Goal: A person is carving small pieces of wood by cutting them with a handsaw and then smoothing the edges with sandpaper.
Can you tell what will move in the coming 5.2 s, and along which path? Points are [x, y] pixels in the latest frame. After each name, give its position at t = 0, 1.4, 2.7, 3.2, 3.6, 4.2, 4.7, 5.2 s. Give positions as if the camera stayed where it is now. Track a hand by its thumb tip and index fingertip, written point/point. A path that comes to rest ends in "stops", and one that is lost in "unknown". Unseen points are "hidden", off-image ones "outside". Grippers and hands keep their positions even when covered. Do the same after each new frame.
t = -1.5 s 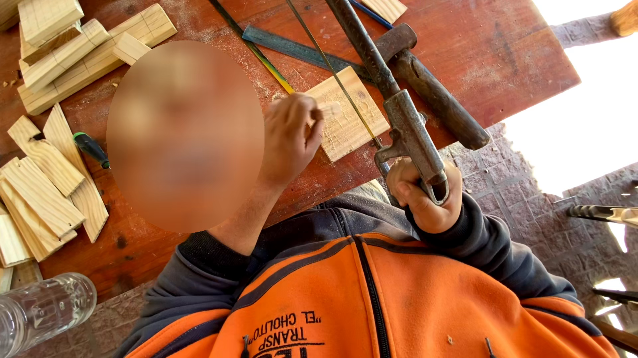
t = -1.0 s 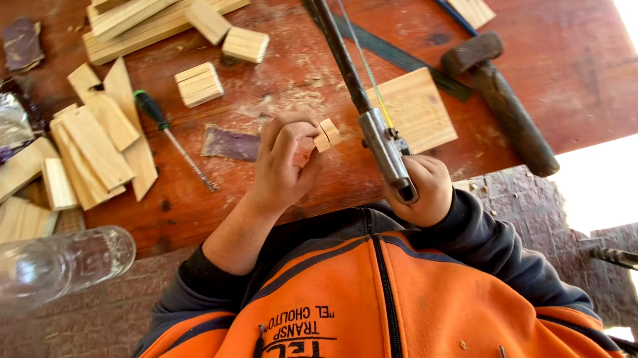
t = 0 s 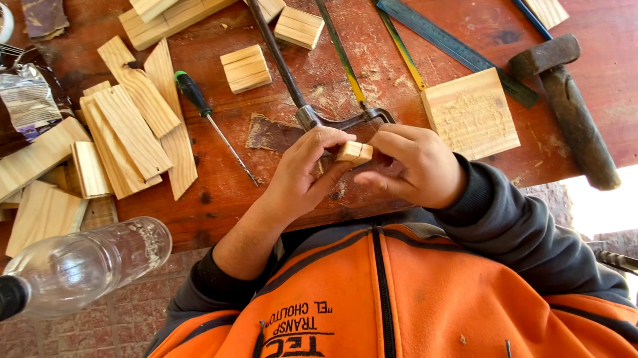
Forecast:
small slotted wooden block: [354, 153] [447, 142] [480, 146] [471, 152] [486, 163] [453, 155] [387, 146] [381, 144]
loose green and yellow hacksaw blade: [400, 46] [400, 46] [400, 46] [400, 46] [400, 46] [400, 46] [384, 21] [364, 28]
left hand: [353, 161]/[351, 137] [432, 156]/[446, 125] [474, 148]/[470, 138] [464, 140]/[474, 152] [493, 150]/[480, 171] [451, 145]/[446, 159] [383, 148]/[370, 121] [372, 146]/[371, 126]
right hand: [357, 179]/[376, 161] [455, 153]/[466, 129] [464, 165]/[495, 145] [478, 157]/[475, 178] [490, 162]/[473, 182] [487, 134]/[464, 151] [402, 50]/[400, 61] [385, 49]/[384, 50]

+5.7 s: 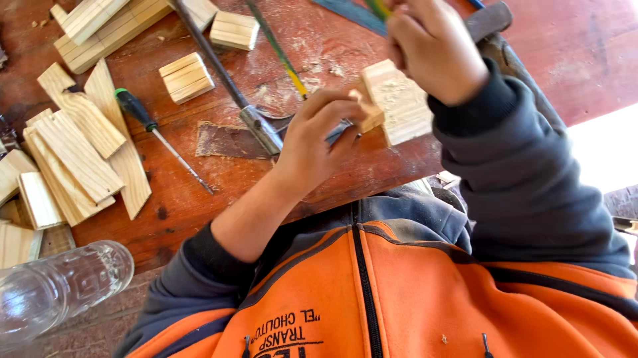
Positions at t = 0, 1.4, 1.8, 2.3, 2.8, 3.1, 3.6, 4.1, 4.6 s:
small slotted wooden block: [363, 107] [415, 104] [411, 104] [411, 103] [420, 102] [411, 107] [412, 100] [414, 95] [409, 103]
loose green and yellow hacksaw blade: [378, 9] [434, 108] [436, 111] [429, 104] [425, 104] [425, 98] [425, 90] [416, 70] [427, 98]
left hand: [355, 124]/[362, 113] [397, 102]/[418, 88] [395, 102]/[416, 91] [394, 96]/[413, 90] [406, 127]/[425, 59] [418, 130]/[397, 84] [416, 124]/[401, 81] [423, 116]/[401, 78] [416, 121]/[400, 77]
right hand: [391, 26]/[403, 66] [448, 168]/[440, 128] [455, 170]/[448, 136] [454, 162]/[439, 129] [450, 175]/[441, 138] [440, 177]/[437, 140] [453, 176]/[445, 140] [442, 149]/[431, 108] [457, 184]/[448, 144]

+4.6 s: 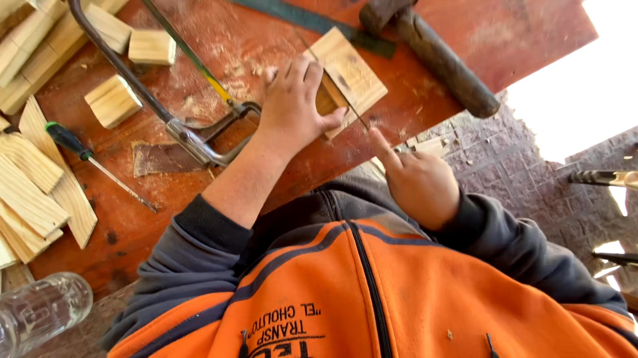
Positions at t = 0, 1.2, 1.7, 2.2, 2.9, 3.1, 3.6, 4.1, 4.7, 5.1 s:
small slotted wooden block: [332, 93] [338, 95] [337, 97] [338, 98] [343, 106] [348, 116] [356, 119] [357, 122] [361, 122] [358, 117]
loose green and yellow hacksaw blade: [337, 87] [326, 70] [316, 63] [333, 79] [344, 96] [353, 119] [357, 114] [357, 120] [365, 128] [358, 116]
left hand: [343, 111]/[318, 70] [351, 119]/[323, 78] [352, 116]/[322, 81] [350, 121]/[325, 79] [351, 132]/[326, 88] [349, 146]/[338, 80] [342, 130]/[357, 111] [346, 134]/[358, 117] [344, 132]/[356, 115] [344, 126]/[356, 109]
right hand: [392, 166]/[373, 129] [384, 154]/[361, 116] [373, 139]/[355, 107] [397, 163]/[374, 127] [408, 178]/[386, 148] [410, 184]/[392, 155] [392, 158]/[370, 124] [397, 167]/[376, 134] [406, 170]/[382, 143] [397, 152]/[373, 128]

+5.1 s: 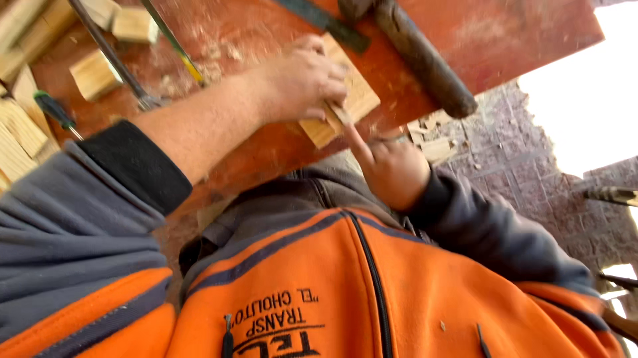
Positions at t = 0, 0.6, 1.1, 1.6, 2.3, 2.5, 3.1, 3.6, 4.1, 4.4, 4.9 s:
small slotted wooden block: [334, 112] [334, 118] [333, 118] [337, 120] [335, 123] [334, 125] [333, 121] [335, 122] [336, 123] [331, 122] [316, 111]
loose green and yellow hacksaw blade: [333, 111] [345, 130] [329, 112] [345, 128] [344, 133] [332, 120] [329, 115] [346, 131] [334, 119] [346, 135] [316, 104]
left hand: [321, 121]/[332, 104] [318, 128]/[330, 111] [321, 122]/[331, 107] [321, 131]/[330, 112] [320, 136]/[332, 117] [323, 136]/[335, 116] [323, 132]/[330, 111] [323, 137]/[331, 116] [327, 133]/[330, 112] [317, 131]/[332, 111] [335, 138]/[302, 103]
right hand: [372, 152]/[346, 124] [403, 179]/[371, 149] [367, 148]/[341, 116] [410, 179]/[375, 148] [412, 186]/[378, 154] [371, 153]/[340, 123] [381, 153]/[348, 123] [410, 175]/[374, 150] [385, 158]/[353, 132] [412, 189]/[383, 162] [377, 195]/[361, 160]

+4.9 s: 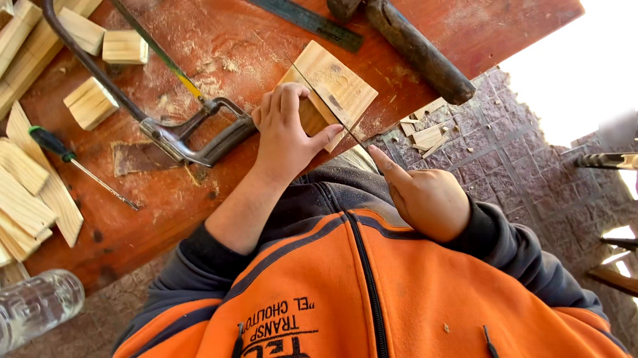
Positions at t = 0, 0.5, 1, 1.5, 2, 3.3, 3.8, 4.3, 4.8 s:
small slotted wooden block: [321, 105] [308, 93] [308, 101] [309, 119] [307, 123] [299, 110] [307, 97] [324, 100] [340, 109]
loose green and yellow hacksaw blade: [321, 98] [343, 72] [272, 71] [272, 71] [272, 71] [306, 53] [342, 98] [346, 114] [335, 102]
left hand: [341, 131]/[305, 99] [301, 98]/[301, 78] [310, 109]/[308, 100] [293, 91]/[321, 108] [292, 98]/[317, 120] [303, 129]/[301, 97] [266, 87]/[255, 33] [313, 115]/[323, 93] [326, 118]/[337, 101]
right hand: [391, 182]/[371, 150] [436, 125]/[401, 98] [326, 101]/[335, 91] [314, 89]/[324, 120] [314, 90]/[325, 121] [343, 48]/[355, 50] [419, 165]/[405, 134] [412, 161]/[388, 137] [391, 152]/[364, 126]

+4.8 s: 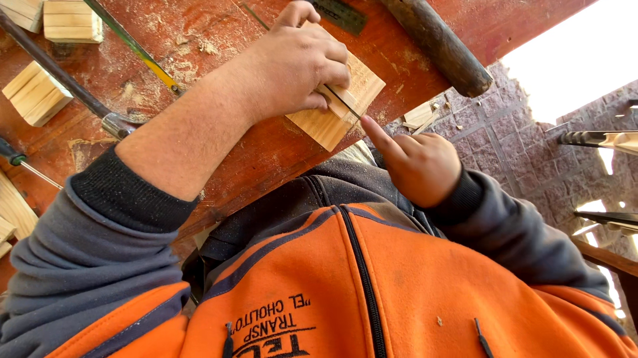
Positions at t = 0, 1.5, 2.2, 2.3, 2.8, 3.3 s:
loose green and yellow hacksaw blade: [334, 94] [343, 105] [332, 92] [354, 113] [340, 105] [351, 116]
left hand: [322, 110]/[334, 91] [324, 122]/[337, 99] [323, 120]/[336, 97] [325, 121]/[335, 96] [325, 116]/[332, 99] [324, 124]/[335, 100]
right hand: [393, 149]/[365, 121] [387, 148]/[361, 121] [389, 142]/[358, 117] [424, 166]/[396, 144] [389, 141]/[354, 116] [411, 157]/[375, 134]

